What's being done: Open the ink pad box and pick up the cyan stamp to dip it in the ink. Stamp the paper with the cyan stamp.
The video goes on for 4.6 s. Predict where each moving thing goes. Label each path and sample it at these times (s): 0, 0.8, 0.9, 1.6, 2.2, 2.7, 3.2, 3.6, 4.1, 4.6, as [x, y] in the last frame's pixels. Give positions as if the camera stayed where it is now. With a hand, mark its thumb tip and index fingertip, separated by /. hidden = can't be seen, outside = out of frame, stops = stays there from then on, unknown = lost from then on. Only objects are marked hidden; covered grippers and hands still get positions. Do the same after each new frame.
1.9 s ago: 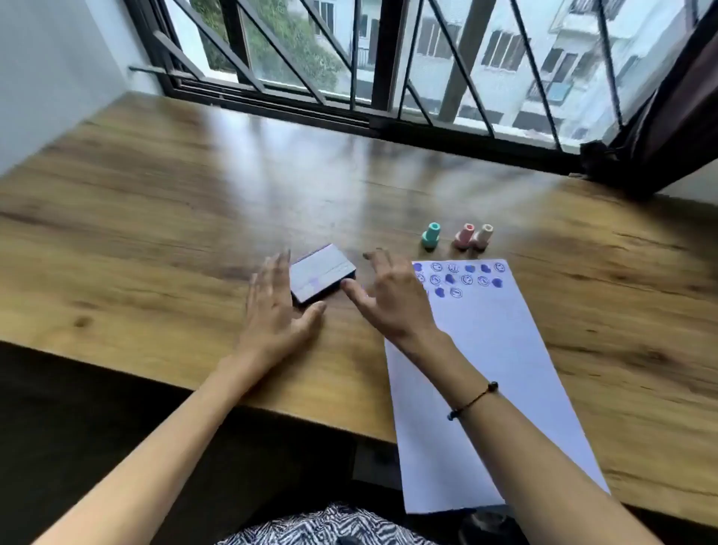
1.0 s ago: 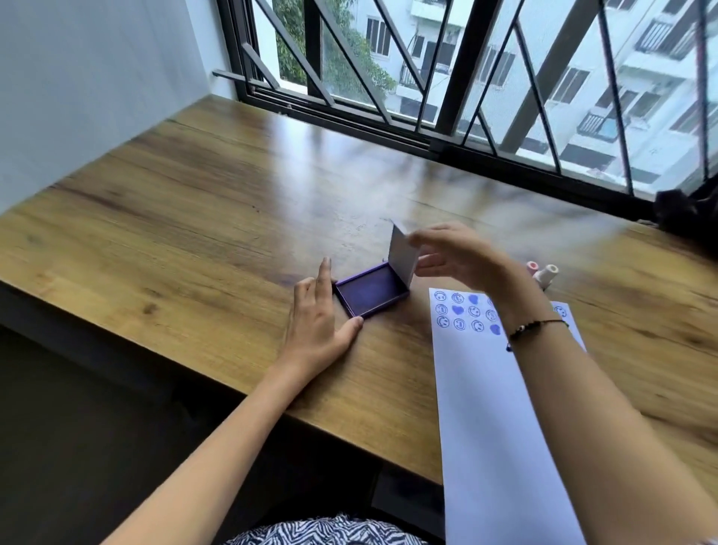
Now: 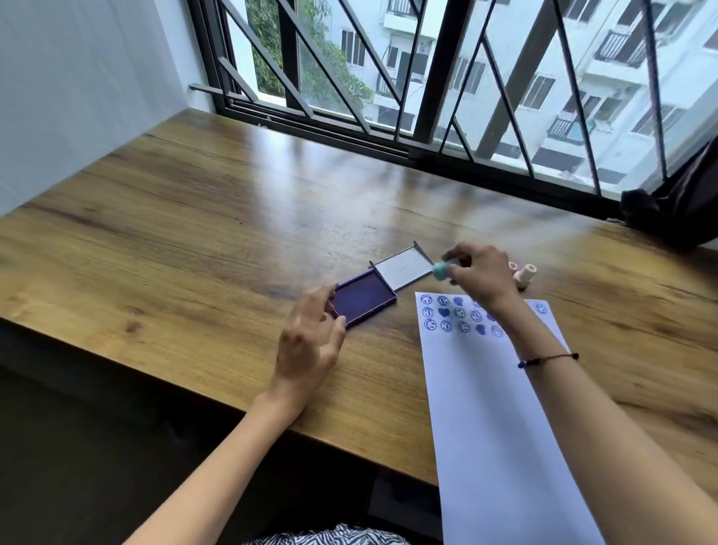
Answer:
cyan stamp: [443, 270] [353, 290] [355, 296] [352, 297] [526, 323] [514, 328] [511, 329] [545, 319] [526, 334] [514, 344]
cyan stamp cap: hidden [325, 316] [326, 316] [337, 312] [493, 343] [493, 345] [493, 347] [489, 344] [491, 341] [500, 343]
left hand: [346, 314]/[336, 281] [327, 320]/[331, 314] [330, 318]/[335, 313] [340, 315]/[344, 307] [495, 350]/[488, 344] [494, 350]/[487, 342] [494, 351]/[487, 342] [493, 348]/[487, 340] [489, 335]/[497, 340] [494, 331]/[499, 345]
right hand: [450, 268]/[445, 257] [365, 288]/[353, 281] [366, 287]/[356, 283] [363, 297]/[353, 286] [521, 326]/[518, 314] [517, 329]/[515, 318] [519, 329]/[507, 321] [535, 325]/[534, 317] [520, 338]/[521, 324] [507, 341]/[510, 333]

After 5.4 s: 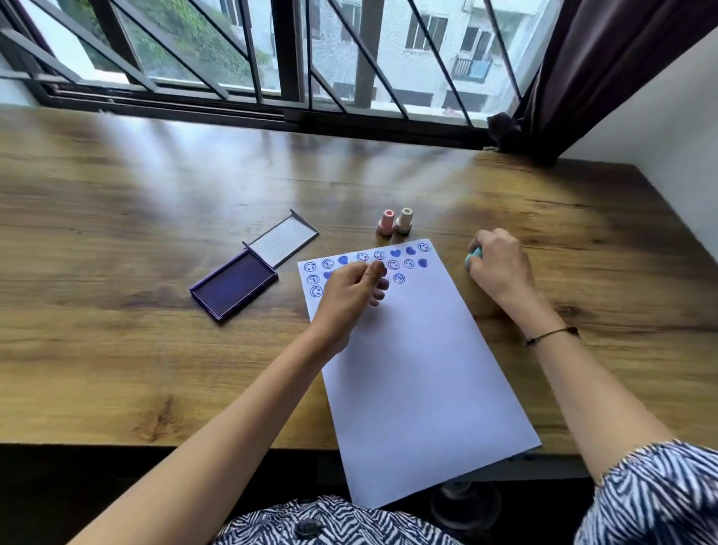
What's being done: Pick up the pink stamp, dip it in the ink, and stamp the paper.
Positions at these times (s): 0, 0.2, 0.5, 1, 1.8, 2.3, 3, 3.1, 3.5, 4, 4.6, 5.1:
pink stamp: [386, 221] [386, 221] [361, 231] [312, 250] [237, 279] [231, 286] [421, 262] [421, 263] [415, 270] [411, 276] [438, 268] [376, 272]
pink stamp cap: hidden hidden hidden [300, 255] [229, 307] [227, 307] [392, 286] [391, 287] [390, 284] [389, 285] [388, 283] [368, 273]
left hand: [380, 260]/[390, 275] [378, 257]/[388, 268] [365, 260]/[377, 268] [304, 257]/[308, 259] [234, 304]/[240, 310] [230, 307]/[237, 306] [393, 289]/[393, 288] [392, 290]/[392, 288] [392, 289]/[391, 286] [391, 287]/[391, 286] [393, 286]/[392, 282] [369, 273]/[377, 274]
right hand: [477, 258]/[473, 252] [462, 241]/[469, 222] [388, 220]/[373, 209] [306, 252]/[302, 245] [237, 275]/[224, 277] [234, 276]/[219, 281] [417, 266]/[412, 260] [419, 263]/[414, 257] [415, 264]/[411, 262] [416, 264]/[409, 263] [433, 266]/[440, 261] [371, 267]/[375, 266]

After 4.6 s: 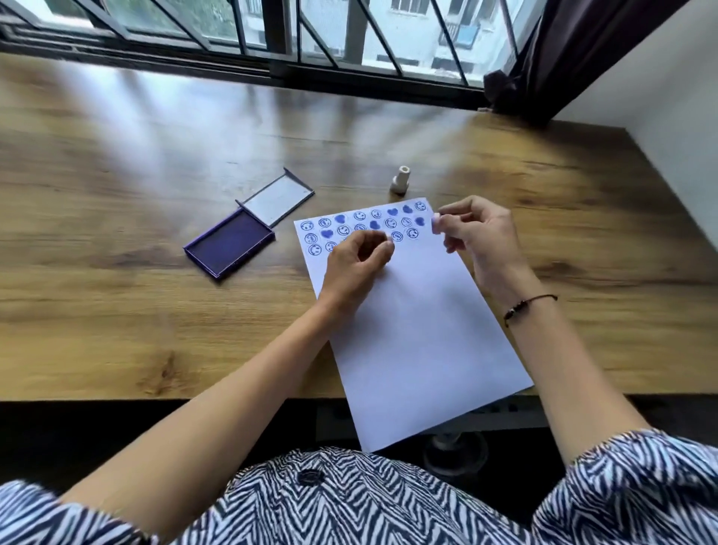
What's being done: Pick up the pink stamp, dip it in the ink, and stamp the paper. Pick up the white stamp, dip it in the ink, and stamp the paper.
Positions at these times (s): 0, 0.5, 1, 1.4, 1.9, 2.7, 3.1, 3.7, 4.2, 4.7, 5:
pink stamp: [440, 222] [380, 224] [402, 233] [481, 242] [483, 242] stops
white stamp: [401, 180] [401, 180] [401, 180] [401, 180] [404, 179] [293, 226] [215, 213] [229, 242] [316, 204] [438, 224] [434, 225]
pink stamp cap: [389, 239] [372, 225] hidden hidden hidden hidden hidden hidden hidden hidden hidden
white stamp cap: hidden hidden hidden hidden hidden [287, 233] [217, 255] [218, 261] [268, 255] [402, 237] [403, 241]
left hand: [395, 242]/[392, 239] [373, 226]/[380, 228] [373, 234]/[380, 245] [392, 230]/[401, 237] [385, 224]/[394, 230] [287, 229]/[294, 230] [215, 248]/[221, 252] [213, 255]/[222, 259] [271, 246]/[275, 257] [406, 242]/[405, 244] [411, 241]/[407, 245]
right hand: [435, 221]/[442, 216] [375, 219]/[380, 217] [400, 229]/[400, 225] [490, 231]/[488, 224] [410, 169]/[414, 163] [296, 227]/[290, 225] [216, 211]/[201, 206] [230, 239]/[220, 240] [316, 205]/[313, 197] [439, 222]/[434, 218] [436, 220]/[431, 218]

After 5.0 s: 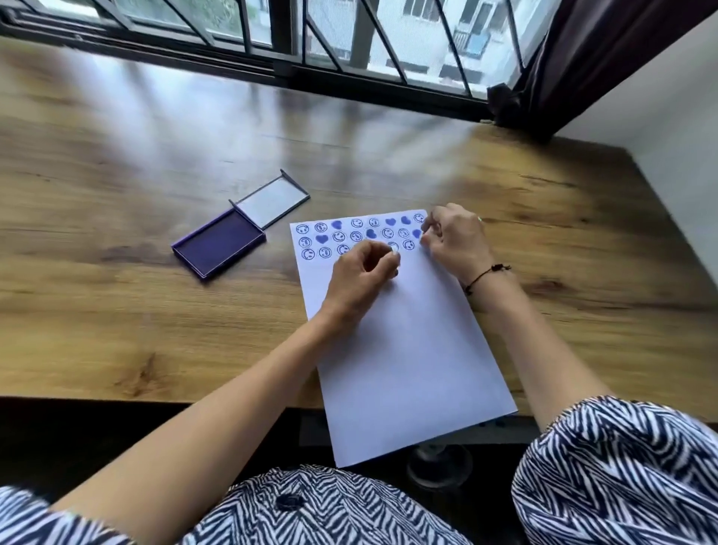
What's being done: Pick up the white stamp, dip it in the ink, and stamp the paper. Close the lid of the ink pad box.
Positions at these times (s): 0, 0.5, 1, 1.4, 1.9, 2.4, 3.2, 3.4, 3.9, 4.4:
white ink pad lid: [271, 201] [271, 201] [271, 201] [271, 201] [271, 201] [271, 201] [267, 203] [270, 202] [237, 176] [189, 216]
white stamp: [427, 236] [423, 240] [454, 218] [423, 246] [427, 267] [493, 285] stops
white stamp cap: [395, 252] [394, 249] [396, 252] [401, 247] [419, 267] hidden hidden hidden hidden hidden
left hand: [402, 253]/[399, 256] [399, 252]/[398, 257] [402, 256]/[400, 257] [402, 251]/[408, 254] [417, 264]/[422, 273] [437, 285]/[446, 286] [251, 252]/[257, 245] [222, 260]/[225, 255] [199, 211]/[205, 219] [170, 198]/[184, 199]
right hand: [431, 232]/[425, 229] [426, 238]/[421, 236] [454, 220]/[455, 215] [423, 244]/[425, 236] [428, 260]/[430, 260] [501, 276]/[499, 273] [291, 183]/[306, 182] [298, 174]/[301, 172] [277, 138]/[279, 134] [184, 214]/[211, 208]

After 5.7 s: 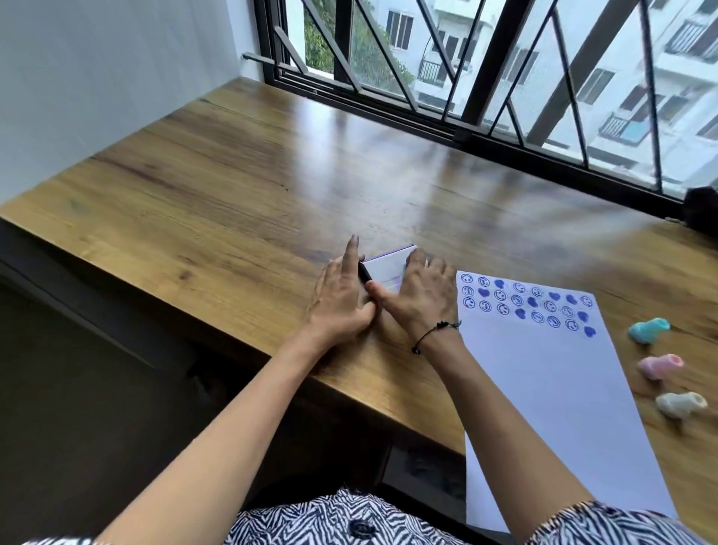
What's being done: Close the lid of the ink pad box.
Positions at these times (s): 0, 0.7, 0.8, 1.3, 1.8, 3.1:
left hand: [375, 296]/[353, 232] [368, 295]/[351, 233] [369, 295]/[351, 232] [368, 295]/[351, 233] [379, 301]/[354, 235] [385, 291]/[364, 221]
right hand: [368, 281]/[416, 257] [365, 280]/[415, 252] [366, 279]/[413, 253] [363, 281]/[411, 253] [365, 285]/[393, 259] [388, 253]/[423, 227]

